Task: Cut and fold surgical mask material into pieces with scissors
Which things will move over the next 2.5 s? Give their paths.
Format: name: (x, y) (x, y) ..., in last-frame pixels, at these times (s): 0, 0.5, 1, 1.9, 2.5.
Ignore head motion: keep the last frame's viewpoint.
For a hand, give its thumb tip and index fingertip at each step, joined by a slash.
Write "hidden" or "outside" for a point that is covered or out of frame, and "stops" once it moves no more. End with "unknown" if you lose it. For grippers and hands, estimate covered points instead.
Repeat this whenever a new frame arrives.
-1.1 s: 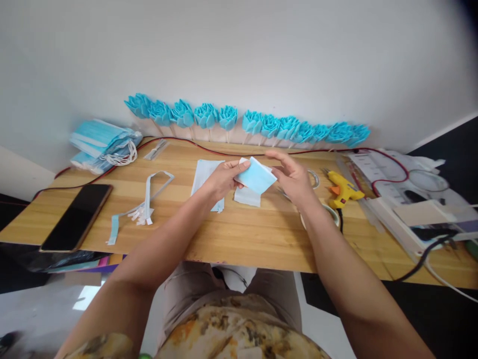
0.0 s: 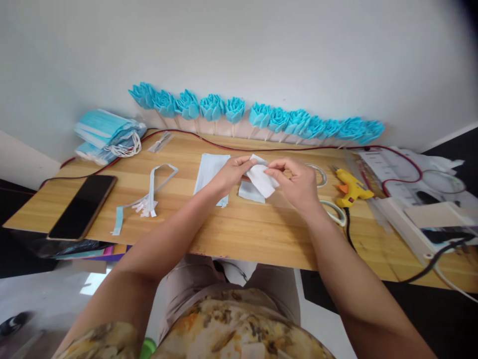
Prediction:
blue and white mask piece: (261, 177) (264, 176) (266, 178) (288, 161) (268, 185)
left hand: (262, 159)/(260, 169) (266, 166)/(267, 173) (271, 167)/(269, 175) (245, 180)/(244, 183) (252, 174)/(253, 173)
right hand: (267, 169)/(265, 169) (268, 166)/(267, 168) (268, 165)/(267, 168) (298, 147)/(298, 150) (266, 174)/(266, 176)

